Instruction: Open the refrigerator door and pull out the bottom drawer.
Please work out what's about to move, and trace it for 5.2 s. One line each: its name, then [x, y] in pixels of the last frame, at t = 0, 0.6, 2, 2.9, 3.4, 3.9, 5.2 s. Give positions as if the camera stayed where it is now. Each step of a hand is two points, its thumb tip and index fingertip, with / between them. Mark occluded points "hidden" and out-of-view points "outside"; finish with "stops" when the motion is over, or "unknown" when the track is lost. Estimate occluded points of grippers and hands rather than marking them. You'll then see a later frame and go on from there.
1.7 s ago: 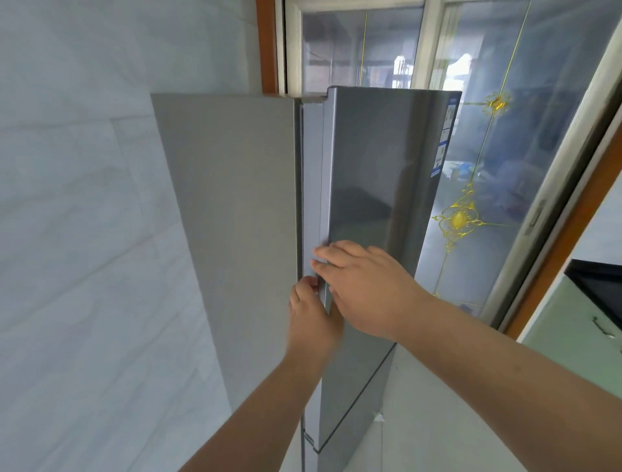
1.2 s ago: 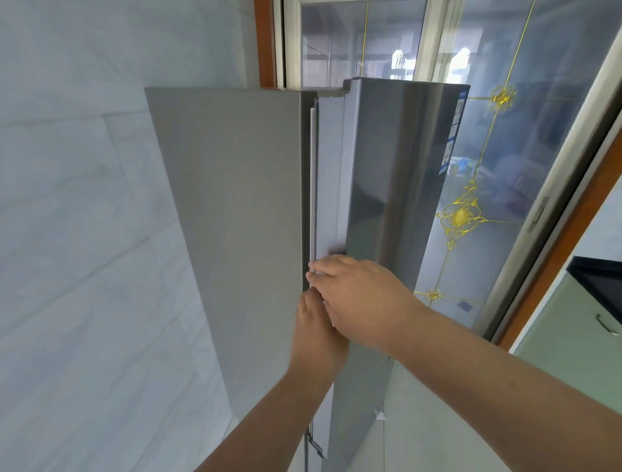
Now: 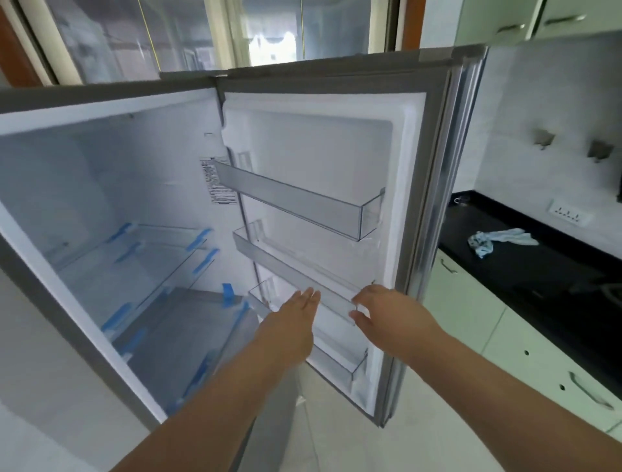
gray upper refrigerator door: [335, 229] [324, 207] [295, 288] stops
clear plastic refrigerator drawer: [199, 360] [199, 360] [199, 360] [199, 360] [199, 360] [214, 354] [230, 351]
left hand: [305, 321]/[316, 282] [364, 264]/[370, 234] [225, 366]/[198, 349] [230, 405]/[202, 418] [227, 401]/[225, 402] [229, 412]/[227, 408] [232, 394]/[214, 386]
right hand: [353, 309]/[354, 301] [425, 253]/[417, 254] [276, 305]/[269, 286] [250, 355]/[241, 345] [247, 338]/[243, 359] [251, 345]/[245, 366] [254, 353]/[245, 345]

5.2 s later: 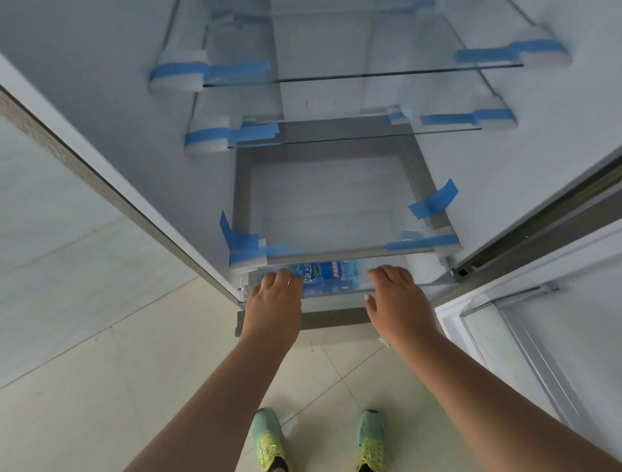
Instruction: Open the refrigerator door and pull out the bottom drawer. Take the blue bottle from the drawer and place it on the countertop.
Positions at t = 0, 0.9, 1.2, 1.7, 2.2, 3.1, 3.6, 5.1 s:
clear plastic refrigerator drawer: [345, 268] [341, 291] [341, 291] [341, 291] [341, 291] [341, 291] [341, 291] hidden
blue plastic bottle: [323, 275] [322, 300] [315, 302] [324, 289] [334, 277] [378, 215] [444, 173] hidden
left hand: [300, 301]/[300, 271] [285, 292]/[291, 278] [281, 323]/[284, 296] [297, 312]/[293, 278] [300, 275]/[290, 248] [395, 258]/[364, 97] [439, 230]/outside unknown
right hand: [367, 299]/[372, 278] [346, 291]/[352, 271] [335, 321]/[338, 285] [351, 314]/[345, 278] [354, 313]/[353, 268] [365, 300]/[369, 222] [379, 292]/[436, 209] unknown

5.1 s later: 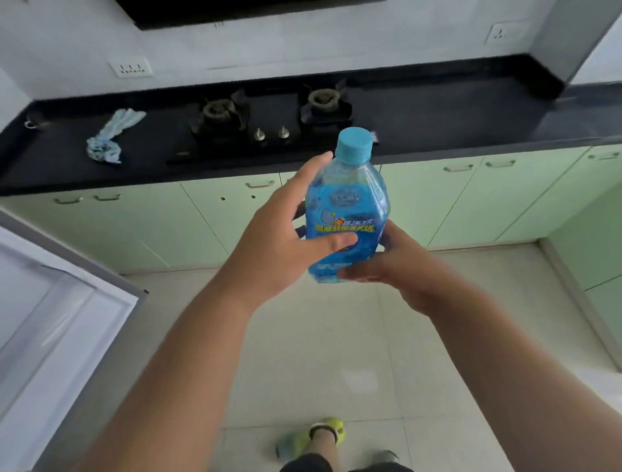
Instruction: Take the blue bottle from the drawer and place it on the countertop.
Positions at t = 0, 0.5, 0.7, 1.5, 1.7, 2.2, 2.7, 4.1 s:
blue plastic bottle: [345, 212] [558, 234] [609, 210] [604, 97] outside [614, 27] [552, 5] [499, 70]
left hand: [353, 237]/[333, 156] [615, 273]/[618, 151] outside outside outside outside outside [496, 78]/[495, 62]
right hand: [342, 278]/[341, 226] [519, 310]/[531, 243] [568, 279]/[585, 221] [571, 143]/[588, 116] [592, 121]/[606, 94] [596, 72]/[596, 49] [543, 44]/[546, 22] [501, 76]/[497, 63]

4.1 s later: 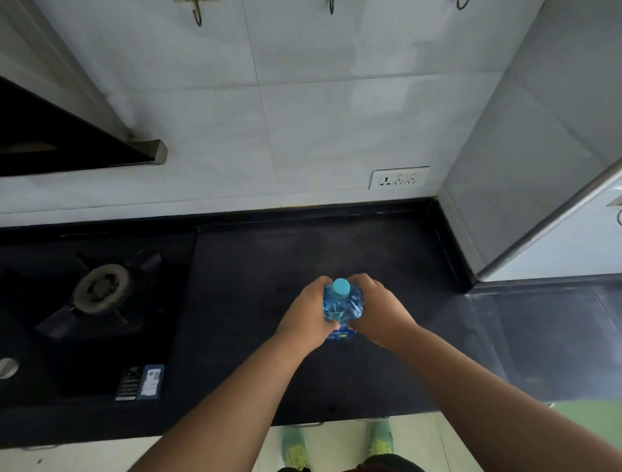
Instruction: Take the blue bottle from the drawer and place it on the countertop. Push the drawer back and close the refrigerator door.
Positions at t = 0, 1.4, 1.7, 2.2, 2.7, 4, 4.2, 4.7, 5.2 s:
blue plastic bottle: [342, 308] [343, 361] [343, 361] hidden hidden hidden hidden hidden hidden
left hand: [339, 320]/[338, 291] [194, 351]/[155, 334] outside unknown
right hand: [347, 318]/[347, 282] [257, 304]/[246, 264] [144, 458]/[119, 408] outside unknown

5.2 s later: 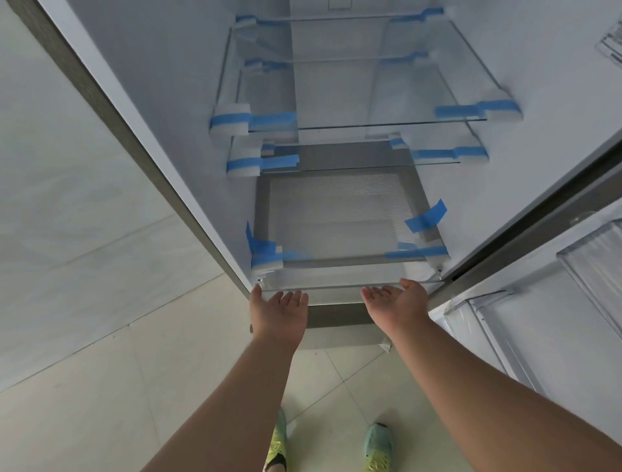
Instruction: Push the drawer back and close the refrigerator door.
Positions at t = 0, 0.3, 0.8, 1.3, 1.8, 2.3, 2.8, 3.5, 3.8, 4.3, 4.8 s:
gray upper refrigerator door: [554, 321] [554, 321] [554, 321] [554, 321] [554, 321] outside hidden outside [480, 136] [422, 4] outside
clear plastic refrigerator drawer: [345, 255] [343, 239] [334, 255] [334, 255] [334, 255] [334, 255] [334, 255] hidden hidden hidden hidden
left hand: [265, 287]/[287, 298] [268, 270]/[287, 282] [312, 266]/[307, 265] outside outside outside unknown
right hand: [396, 286]/[380, 292] [391, 267]/[377, 274] [390, 265]/[384, 267] [549, 411]/[601, 386] unknown

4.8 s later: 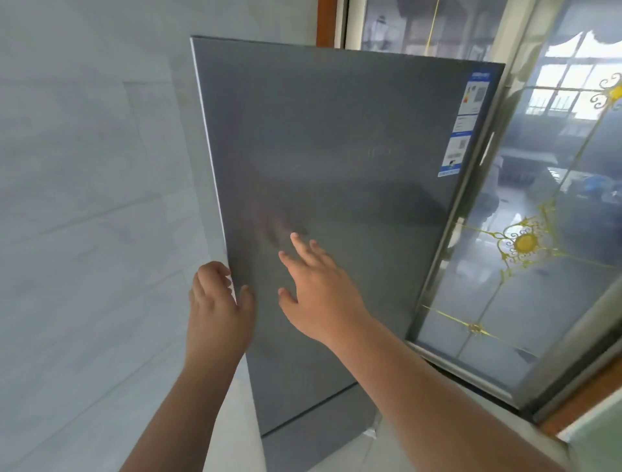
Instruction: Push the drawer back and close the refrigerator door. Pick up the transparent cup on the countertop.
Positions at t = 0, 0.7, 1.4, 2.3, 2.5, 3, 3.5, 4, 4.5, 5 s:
left hand: [241, 295]/[231, 279] [517, 368]/[524, 351] outside outside outside outside outside outside outside outside
right hand: [282, 286]/[283, 248] [613, 443]/outside outside outside outside outside outside outside outside outside

